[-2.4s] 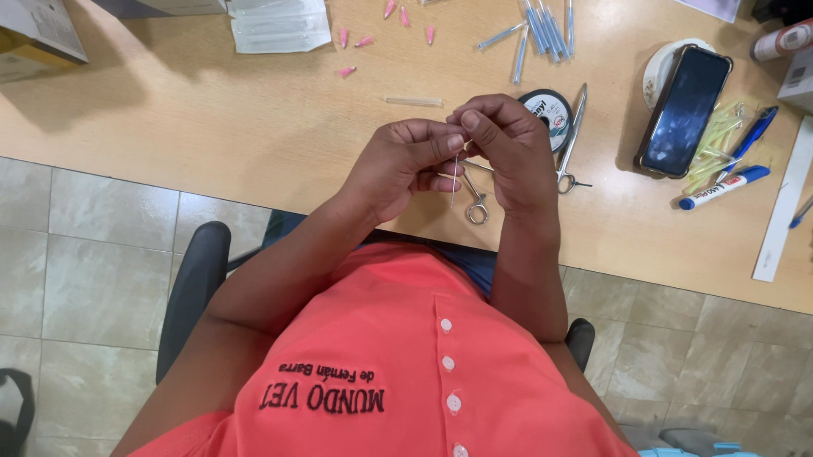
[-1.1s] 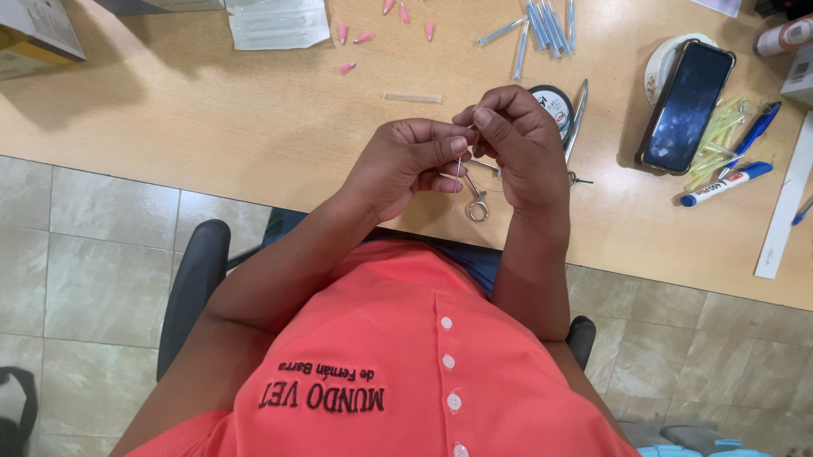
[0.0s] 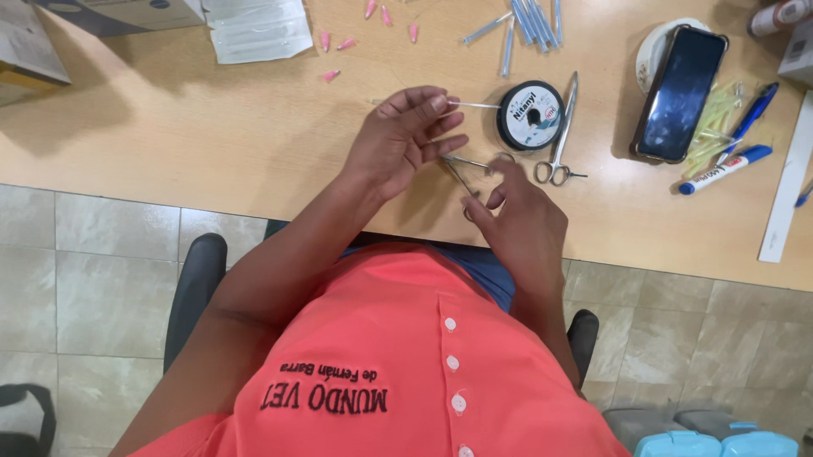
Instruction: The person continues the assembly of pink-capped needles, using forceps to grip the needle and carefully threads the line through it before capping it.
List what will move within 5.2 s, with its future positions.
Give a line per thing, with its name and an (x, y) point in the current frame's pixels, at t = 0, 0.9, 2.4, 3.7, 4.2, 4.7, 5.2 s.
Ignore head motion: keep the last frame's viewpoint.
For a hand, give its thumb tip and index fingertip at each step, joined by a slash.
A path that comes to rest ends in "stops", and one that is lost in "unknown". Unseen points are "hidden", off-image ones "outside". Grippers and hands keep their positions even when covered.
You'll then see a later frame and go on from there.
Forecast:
curved steel forceps: (462, 173) (450, 175) (438, 163) (443, 161) (446, 156) (446, 157) (438, 156)
thin steel needle: (476, 105) (447, 99) (462, 109) (465, 114) stops
pink needle hub: (448, 103) (420, 99) (431, 112) (436, 118) stops
left hand: (441, 106)/(441, 97) (411, 97)/(411, 91) (419, 109)/(420, 108) (432, 114)/(433, 117) stops
right hand: (468, 201)/(489, 173) (472, 214)/(485, 181) (413, 222)/(426, 204) (422, 207)/(434, 210) (424, 202)/(435, 209) (435, 202)/(440, 215) (419, 203)/(431, 209)

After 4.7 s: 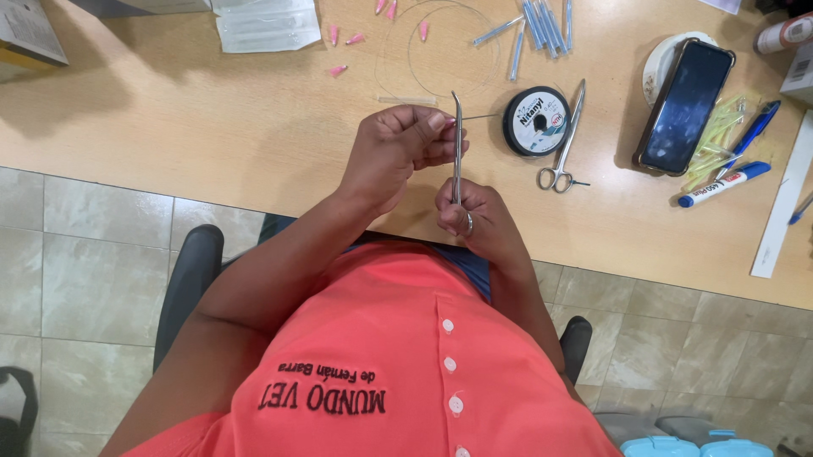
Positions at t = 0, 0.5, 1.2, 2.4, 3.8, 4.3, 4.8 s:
curved steel forceps: (459, 163) (452, 161) (451, 166) (437, 172) stops
thin steel needle: (478, 117) (475, 119) (476, 125) (469, 142) hidden hidden hidden
pink needle hub: (451, 121) (447, 122) (449, 120) (458, 143) hidden hidden hidden
length of thin nylon line: (409, 53) (409, 55) (401, 55) (403, 56) (365, 66) (390, 74) (415, 81)
left hand: (440, 114)/(451, 121) (445, 116)/(446, 123) (445, 115)/(450, 120) (453, 138)/(461, 147) (435, 116)/(439, 122) (435, 117)/(439, 122) (439, 122)/(441, 125)
right hand: (441, 205)/(444, 218) (424, 205)/(435, 211) (419, 213)/(436, 202) (465, 144)/(467, 137) (512, 125)/(516, 139) (536, 115)/(530, 118) (470, 127)/(469, 135)

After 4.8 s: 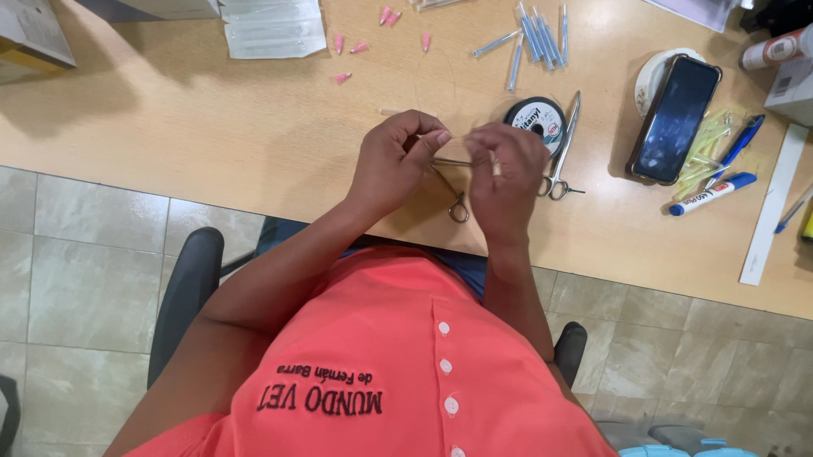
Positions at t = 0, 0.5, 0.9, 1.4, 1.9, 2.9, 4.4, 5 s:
length of thin nylon line: (418, 91) hidden hidden hidden hidden (477, 96) (457, 106) (458, 107)
left hand: (441, 131)/(443, 134) (441, 131)/(446, 136) (435, 131)/(437, 136) (431, 129)/(435, 134) (433, 131)/(435, 133) (424, 172)/(421, 169) (458, 183)/(461, 175) (457, 186)/(459, 177)
right hand: (471, 136)/(469, 144) (447, 147)/(454, 153) (476, 148)/(480, 154) (538, 126)/(537, 134) (484, 132)/(482, 138) (432, 158)/(445, 161) (473, 157)/(469, 158) (473, 156)/(468, 155)

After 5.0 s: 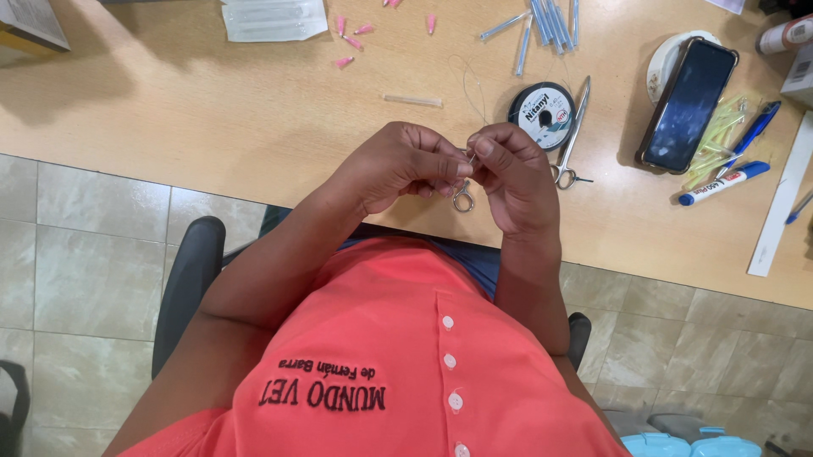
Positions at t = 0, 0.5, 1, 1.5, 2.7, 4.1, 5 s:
thin steel needle: (470, 159) (470, 161) (469, 162) (469, 165) (472, 165) (468, 163) (453, 145)
length of thin nylon line: (466, 91) (466, 91) (466, 88) (464, 89) (484, 96) (463, 96) (464, 97)
left hand: (465, 174)/(467, 165) (465, 180)/(466, 170) (464, 179)/(464, 169) (465, 180)/(465, 170) (461, 179)/(466, 166) (463, 176)/(464, 166) (449, 156)/(449, 151)
right hand: (481, 143)/(476, 142) (477, 141)/(473, 140) (483, 143)/(480, 144) (487, 140)/(482, 140) (483, 142)/(482, 146) (476, 148)/(479, 150) (468, 169)/(474, 141)

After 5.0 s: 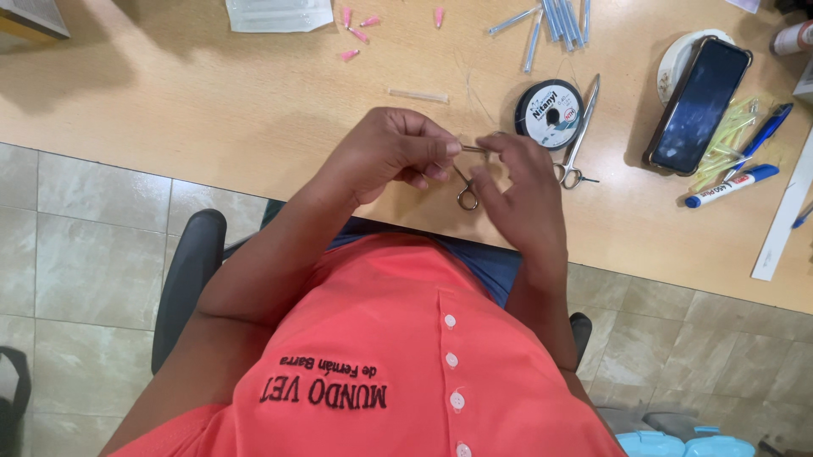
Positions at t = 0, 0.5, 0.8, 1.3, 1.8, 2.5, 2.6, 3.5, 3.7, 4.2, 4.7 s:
curved steel forceps: (462, 165) (463, 164) (451, 181) (450, 177) (520, 182) (566, 120) (572, 121) (476, 164) (475, 164) (480, 171) (484, 172)
thin steel needle: (459, 141) (456, 131) (454, 128) (450, 118) (456, 139) (464, 165) (464, 153) (476, 143) stops
left hand: (455, 152)/(454, 147) (452, 139)/(450, 134) (450, 138)/(447, 133) (445, 127)/(442, 125) (456, 129)/(453, 128) (460, 173)/(463, 167) (461, 168)/(461, 158) (463, 159)/(470, 140) (461, 162)/(471, 142) (462, 163)/(472, 145) (458, 158)/(461, 161)
right hand: (473, 165)/(480, 137) (468, 199)/(474, 156) (471, 205)/(472, 163) (461, 209)/(472, 170) (474, 191)/(503, 180) (472, 147)/(507, 139) (479, 138)/(505, 131) (538, 214)/(447, 222) (539, 215)/(451, 226) (546, 214)/(465, 235) (524, 206)/(481, 244)

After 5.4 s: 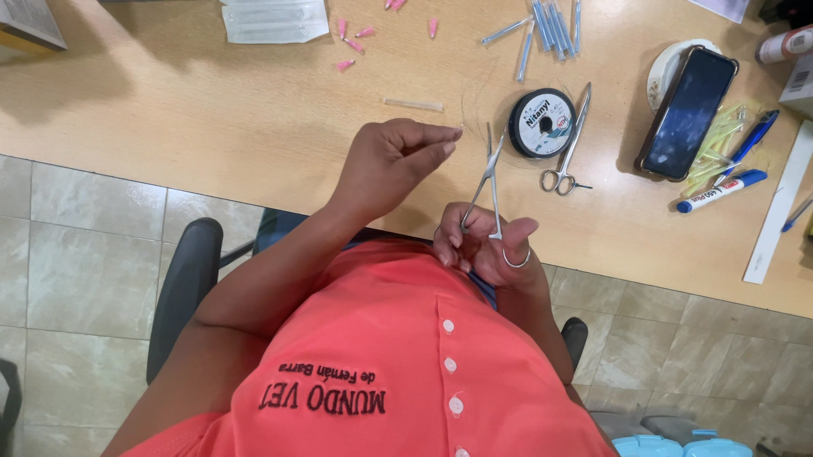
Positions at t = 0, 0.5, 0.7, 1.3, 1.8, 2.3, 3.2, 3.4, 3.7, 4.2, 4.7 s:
curved steel forceps: (488, 188) (479, 184) (479, 183) (478, 184) (476, 181) (485, 193) (465, 196) (465, 197) (475, 196) (481, 185) (483, 185)
thin steel needle: (461, 128) (474, 152) (474, 153) (473, 152) (470, 150) (462, 131) (458, 136) (458, 138) (463, 133) (478, 154) (477, 154)
left hand: (451, 144)/(461, 128) (461, 164)/(472, 152) (461, 171)/(471, 156) (459, 169)/(470, 151) (457, 164)/(468, 148) (452, 146)/(462, 133) (449, 150)/(458, 139) (451, 151)/(460, 140) (449, 149)/(461, 138) (465, 169)/(473, 155) (461, 173)/(471, 154)
right hand: (543, 225)/(452, 241) (551, 212)/(458, 242) (551, 211)/(465, 245) (530, 212)/(470, 248) (513, 211)/(476, 252) (531, 240)/(466, 261) (439, 245)/(453, 259) (433, 242)/(451, 257) (464, 249)/(452, 256) (540, 221)/(462, 251) (539, 219)/(482, 256)

